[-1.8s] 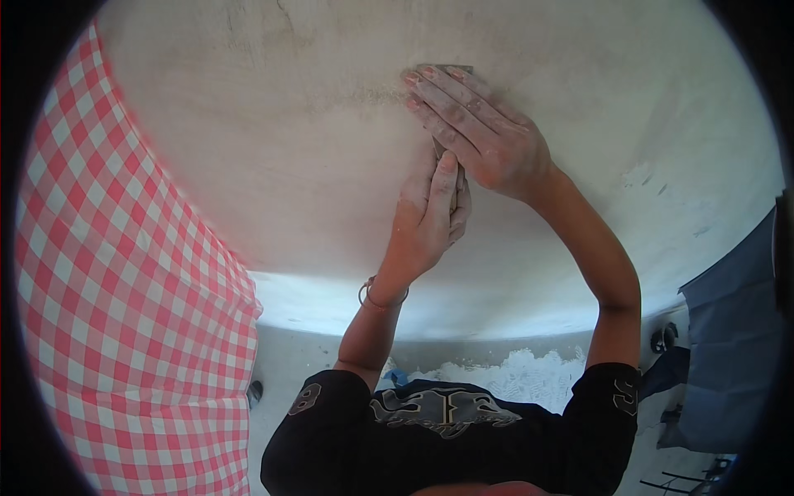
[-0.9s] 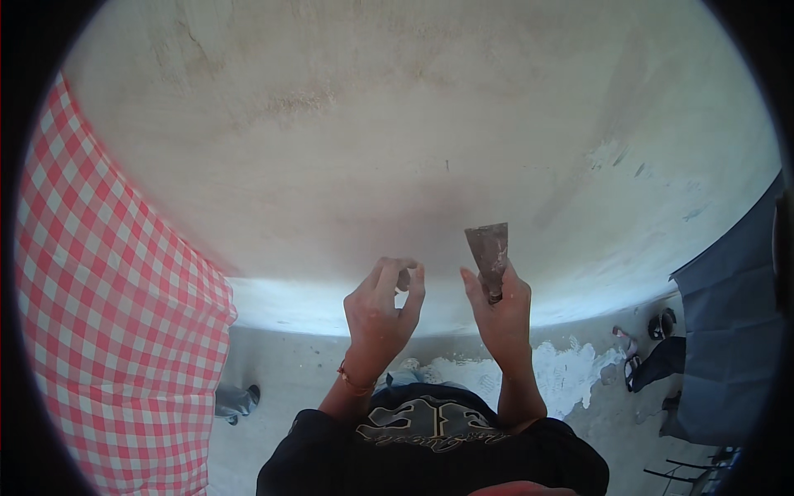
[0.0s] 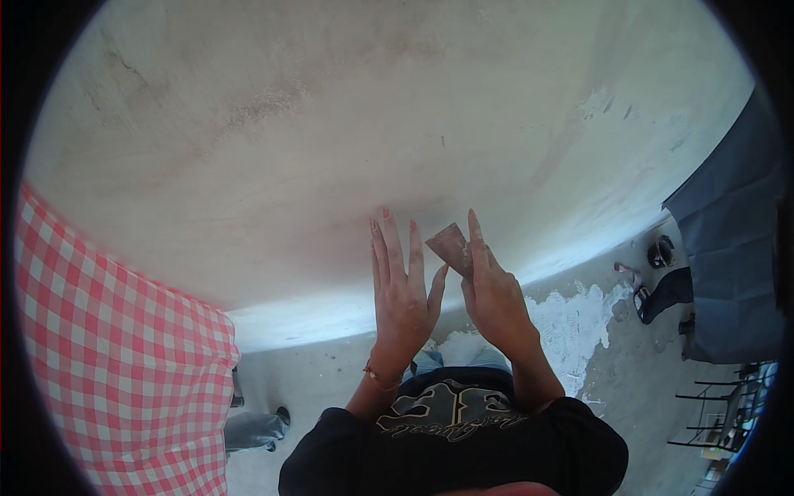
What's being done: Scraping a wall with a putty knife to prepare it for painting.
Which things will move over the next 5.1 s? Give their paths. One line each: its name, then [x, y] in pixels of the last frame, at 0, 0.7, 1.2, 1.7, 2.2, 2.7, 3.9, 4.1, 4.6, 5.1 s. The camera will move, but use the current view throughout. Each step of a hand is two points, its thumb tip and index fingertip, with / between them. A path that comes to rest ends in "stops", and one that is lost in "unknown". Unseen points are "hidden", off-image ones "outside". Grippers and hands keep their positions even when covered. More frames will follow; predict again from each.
metal putty knife with wooden handle: [460, 260] [573, 335] [564, 364] [538, 426] [571, 445] [633, 403] [674, 299] [670, 282] [690, 237] [696, 195]
left hand: [439, 265]/[421, 220] [561, 348]/[554, 315] [547, 376]/[543, 346] [526, 434]/[517, 412] [562, 458]/[569, 435] [634, 410]/[647, 380] [659, 321]/[673, 287] [653, 297]/[664, 263] [668, 270]/[677, 235] [679, 241]/[688, 207]
right hand: [468, 275]/[479, 213] [578, 342]/[586, 302] [569, 370]/[576, 331] [546, 430]/[555, 395] [579, 455]/[590, 418] [636, 410]/[647, 375] [671, 312]/[682, 277] [669, 296]/[675, 263] [688, 249]/[695, 223] [691, 208]/[703, 183]

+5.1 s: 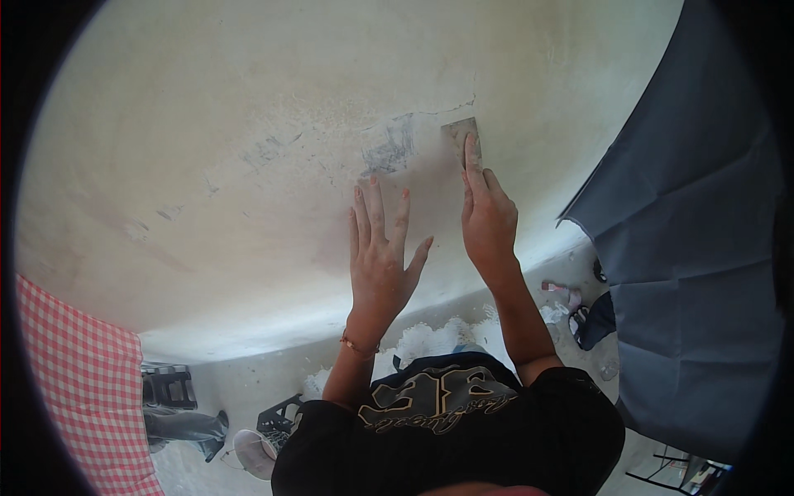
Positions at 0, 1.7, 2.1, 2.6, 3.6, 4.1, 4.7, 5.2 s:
metal putty knife with wooden handle: [468, 160] [459, 149] [470, 146] [468, 138] [462, 156] [464, 148] stops
left hand: [424, 239]/[411, 188] [438, 194]/[442, 144] [424, 125]/[420, 86] [420, 130]/[414, 90] [297, 201]/[397, 108] [301, 198]/[397, 115] [299, 200]/[406, 134] [298, 196]/[417, 139]
right hand: [467, 182]/[472, 138] [459, 172]/[458, 132] [465, 168]/[469, 129] [463, 159]/[468, 120] [460, 173]/[462, 133] [458, 167]/[461, 128] [460, 170]/[463, 128] [463, 165]/[467, 123]

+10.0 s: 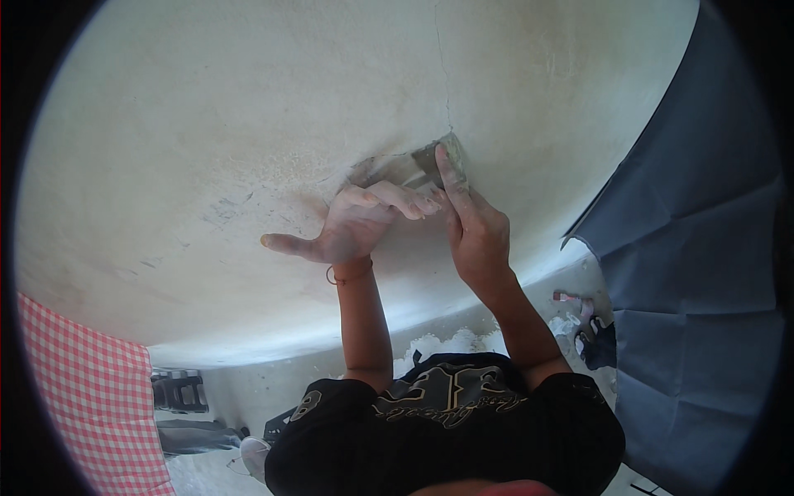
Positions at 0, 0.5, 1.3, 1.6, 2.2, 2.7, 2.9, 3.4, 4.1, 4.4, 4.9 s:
metal putty knife with wooden handle: [449, 181] [463, 168] [461, 97] [456, 108] [451, 139] [444, 136] [444, 158] [437, 134] [441, 175] [427, 165] [337, 247]
left hand: [260, 244]/[369, 204] [261, 241]/[375, 202] [267, 232]/[382, 203] [268, 238]/[387, 207] [270, 238]/[388, 210] [271, 236]/[389, 205] [268, 234]/[389, 178] [270, 233]/[393, 204] [269, 237]/[389, 218] [325, 222]/[427, 222] [348, 256]/[375, 260]
right hand: [441, 201]/[442, 156] [459, 179]/[456, 129] [451, 115]/[446, 61] [448, 116]/[441, 61] [444, 147]/[437, 94] [443, 162]/[432, 105] [446, 163]/[437, 110] [435, 160]/[423, 104] [438, 186]/[432, 141] [426, 181]/[427, 135] [345, 234]/[307, 192]

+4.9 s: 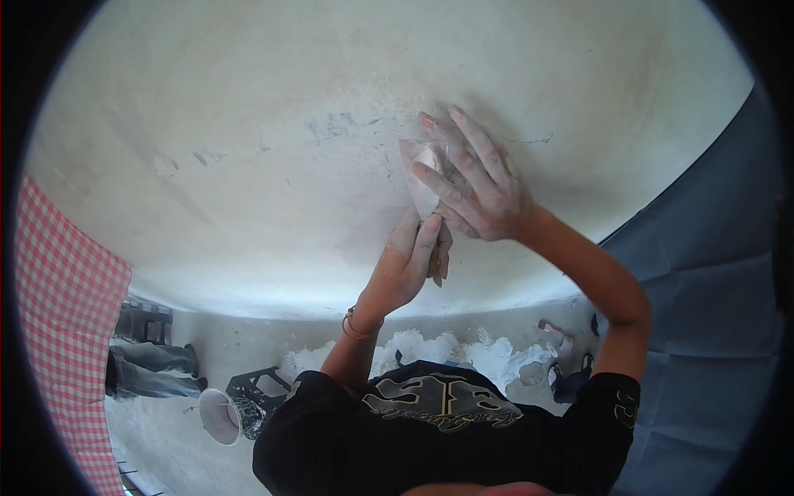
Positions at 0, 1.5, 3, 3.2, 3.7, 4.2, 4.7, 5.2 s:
metal putty knife with wooden handle: [428, 201] [419, 130] [433, 158] [431, 157] [426, 162] [434, 165] [431, 153] [437, 163]
left hand: [433, 213]/[449, 226] [417, 138]/[426, 170] [432, 176]/[437, 214] [448, 195]/[436, 213] [476, 295]/[410, 168] [445, 257]/[393, 164] [458, 255]/[404, 156] [447, 200]/[417, 176]
right hand: [443, 191]/[430, 138] [452, 146]/[418, 107] [437, 148]/[399, 129] [436, 147]/[398, 127] [427, 145]/[398, 129] [429, 151]/[403, 134] [435, 145]/[404, 126] [440, 147]/[407, 135]

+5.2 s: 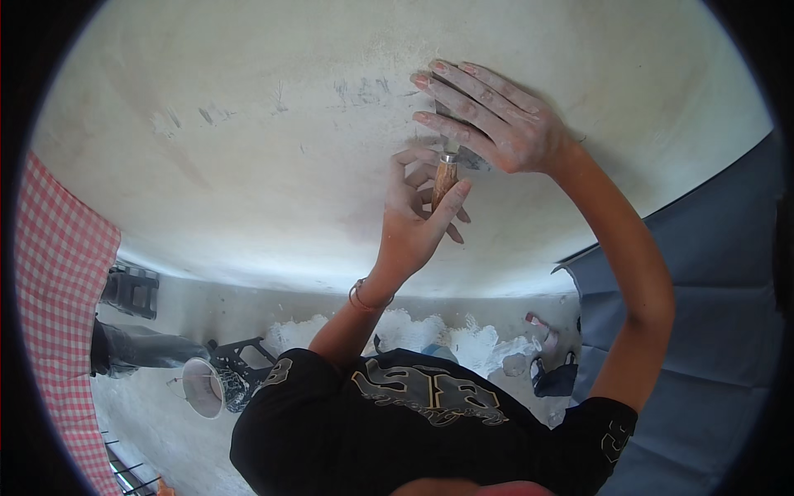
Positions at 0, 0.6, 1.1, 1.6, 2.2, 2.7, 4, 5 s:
metal putty knife with wooden handle: [450, 141] [449, 131] [436, 150] [461, 148] [473, 155] [487, 132] [461, 142] [462, 160]
left hand: [457, 180]/[427, 153] [460, 150]/[460, 180] [448, 168]/[456, 183] [438, 182]/[433, 182] [439, 99]/[430, 50] [447, 110]/[430, 59] [444, 118]/[418, 63] [452, 137]/[417, 73]
right hand: [456, 126]/[423, 109] [451, 112]/[419, 91] [480, 156]/[486, 117] [460, 151]/[441, 161] [471, 148]/[454, 161] [484, 132]/[469, 152] [458, 115]/[443, 143] [463, 124]/[442, 161]

